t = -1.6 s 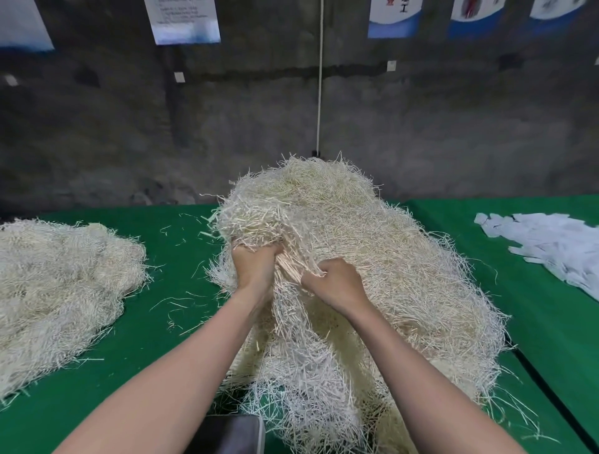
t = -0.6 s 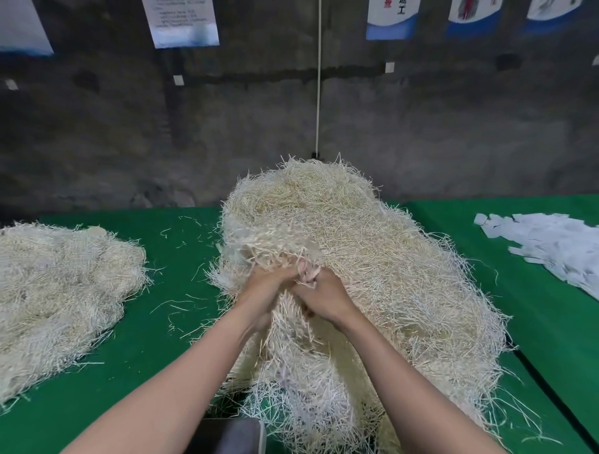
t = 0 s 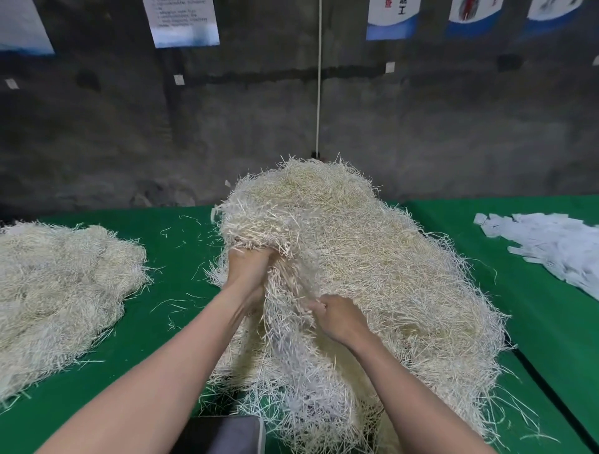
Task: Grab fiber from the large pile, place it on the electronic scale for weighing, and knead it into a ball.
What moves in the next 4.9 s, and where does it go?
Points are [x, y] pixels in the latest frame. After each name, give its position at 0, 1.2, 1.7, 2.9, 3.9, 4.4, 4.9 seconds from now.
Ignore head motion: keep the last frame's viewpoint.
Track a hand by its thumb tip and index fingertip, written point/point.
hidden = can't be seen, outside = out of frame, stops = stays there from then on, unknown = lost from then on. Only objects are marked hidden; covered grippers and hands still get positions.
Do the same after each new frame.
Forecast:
bunch of pale straw-like fiber: [257, 232] [268, 226] [294, 298] [285, 263] [236, 206] [277, 195] [245, 202]
left hand: [277, 256]/[274, 253] [290, 244]/[288, 246] [258, 311]/[280, 273] [260, 240]/[260, 241] [232, 207]/[228, 193] [261, 185]/[282, 179] [228, 175]/[238, 188]
right hand: [305, 300]/[312, 305] [293, 301]/[300, 294] [324, 310]/[328, 290] [347, 294]/[343, 286] [350, 337]/[350, 330] [283, 280]/[286, 274] [314, 316]/[314, 274]

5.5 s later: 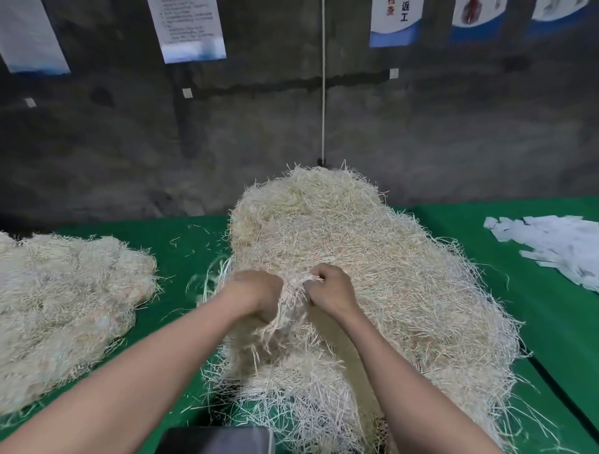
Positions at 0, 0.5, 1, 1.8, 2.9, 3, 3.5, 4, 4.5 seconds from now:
bunch of pale straw-like fiber: [285, 300] [257, 233] [253, 224] [304, 296] [258, 232] [257, 219] [290, 244] [238, 262] [190, 288]
left hand: [258, 313]/[270, 297] [239, 249]/[265, 220] [239, 244]/[242, 212] [289, 301]/[292, 301] [255, 236]/[259, 231] [254, 222]/[265, 212] [268, 249]/[267, 236] [248, 245]/[260, 245] [186, 276]/[198, 276]
right hand: [307, 284]/[304, 275] [333, 300]/[335, 318] [324, 311]/[326, 276] [313, 282]/[305, 271] [331, 259]/[336, 247] [322, 225]/[332, 213] [303, 237]/[314, 232] [247, 264]/[249, 225] [325, 340]/[328, 336]

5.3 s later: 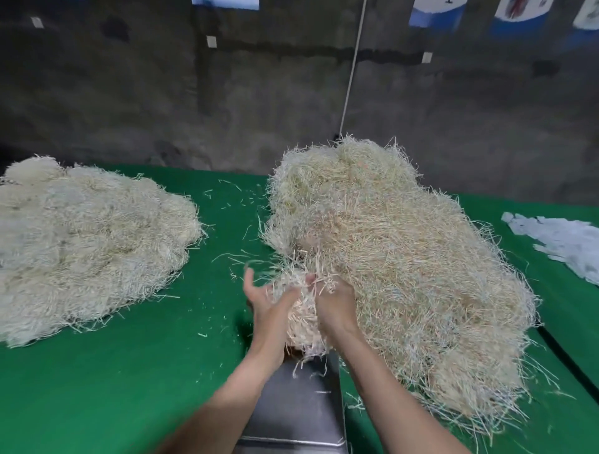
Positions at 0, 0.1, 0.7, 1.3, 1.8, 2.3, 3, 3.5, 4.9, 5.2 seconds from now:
bunch of pale straw-like fiber: [301, 309] [299, 321] [294, 357] [294, 377] [291, 382] [290, 386] [290, 386] [290, 386] [297, 317] [317, 323]
left hand: [298, 291]/[256, 262] [297, 284]/[252, 249] [301, 312]/[289, 310] [280, 363]/[279, 336] [270, 354]/[273, 340] [261, 335]/[267, 321] [256, 328]/[264, 317] [261, 334]/[264, 318] [273, 255]/[280, 262] [308, 270]/[314, 263]
right hand: [308, 277]/[328, 269] [309, 291]/[326, 277] [298, 336]/[308, 297] [310, 371]/[328, 350] [323, 373]/[338, 356] [335, 357]/[338, 319] [338, 349]/[341, 317] [309, 373]/[321, 312] [309, 306]/[304, 303] [341, 274]/[351, 300]

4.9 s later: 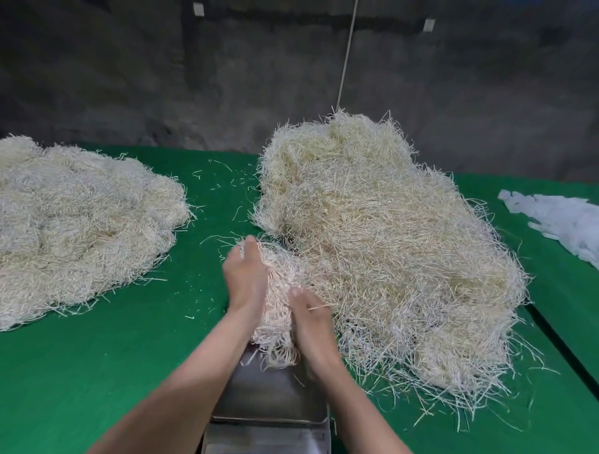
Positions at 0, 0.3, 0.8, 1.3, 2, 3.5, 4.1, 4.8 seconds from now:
bunch of pale straw-like fiber: [276, 300] [296, 305] [302, 291] [293, 282] [299, 291] [322, 283] [299, 256] [313, 285]
left hand: [251, 236]/[260, 243] [288, 251]/[294, 244] [286, 237]/[288, 249] [285, 248]/[291, 264] [276, 244]/[269, 251] [301, 239]/[308, 259] [283, 234]/[297, 247] [315, 234]/[303, 245]
right hand: [288, 288]/[286, 285] [323, 254]/[331, 281] [325, 236]/[323, 241] [302, 266]/[296, 294] [343, 270]/[350, 281] [342, 263]/[341, 268] [298, 249]/[298, 260] [316, 237]/[325, 231]

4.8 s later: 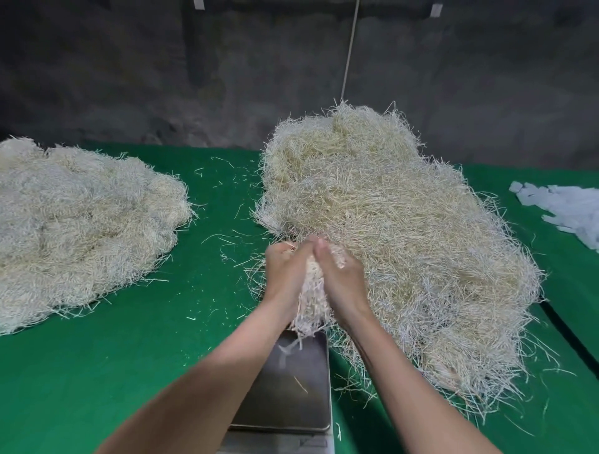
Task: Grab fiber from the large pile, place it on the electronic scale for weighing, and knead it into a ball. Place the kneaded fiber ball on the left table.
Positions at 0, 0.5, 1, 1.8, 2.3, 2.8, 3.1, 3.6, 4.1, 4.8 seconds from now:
bunch of pale straw-like fiber: [314, 288] [317, 292] [308, 285] [311, 283] [228, 258] [192, 232] [178, 222] [162, 210] hidden hidden
left hand: [316, 234]/[303, 246] [302, 256]/[314, 279] [296, 243]/[305, 259] [311, 275]/[298, 271] [234, 276]/[232, 262] unknown
right hand: [316, 238]/[326, 230] [332, 255]/[319, 262] [310, 245]/[315, 246] [344, 243]/[334, 249] [245, 235]/[242, 241] unknown

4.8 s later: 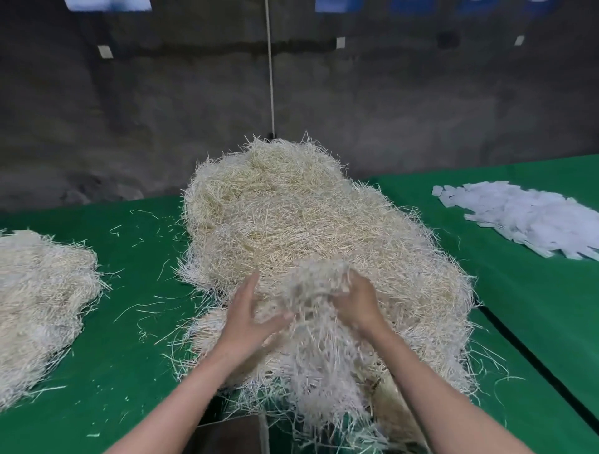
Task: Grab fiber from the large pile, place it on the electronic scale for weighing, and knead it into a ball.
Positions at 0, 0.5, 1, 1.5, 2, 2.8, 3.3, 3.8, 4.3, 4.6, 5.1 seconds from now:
bunch of pale straw-like fiber: [316, 304] [321, 280] [302, 310] [306, 282] [287, 262] [257, 216] [238, 198] [255, 194] [302, 278] [294, 257] [279, 237]
left hand: [295, 313]/[262, 264] [317, 272]/[295, 257] [299, 306]/[273, 261] [278, 291]/[276, 277] [270, 252]/[269, 239] [254, 180]/[245, 178] [216, 168]/[229, 170] [230, 180]/[246, 194] [272, 286]/[280, 273] [285, 232]/[294, 240] [262, 223]/[270, 228]
right hand: [329, 296]/[342, 263] [335, 281]/[346, 249] [333, 320]/[332, 299] [344, 244]/[347, 221] [327, 300]/[320, 285] [323, 268]/[329, 251] [306, 294]/[318, 283] [266, 300]/[265, 272] [309, 269]/[309, 269] [318, 280]/[306, 268] [337, 303]/[340, 298]

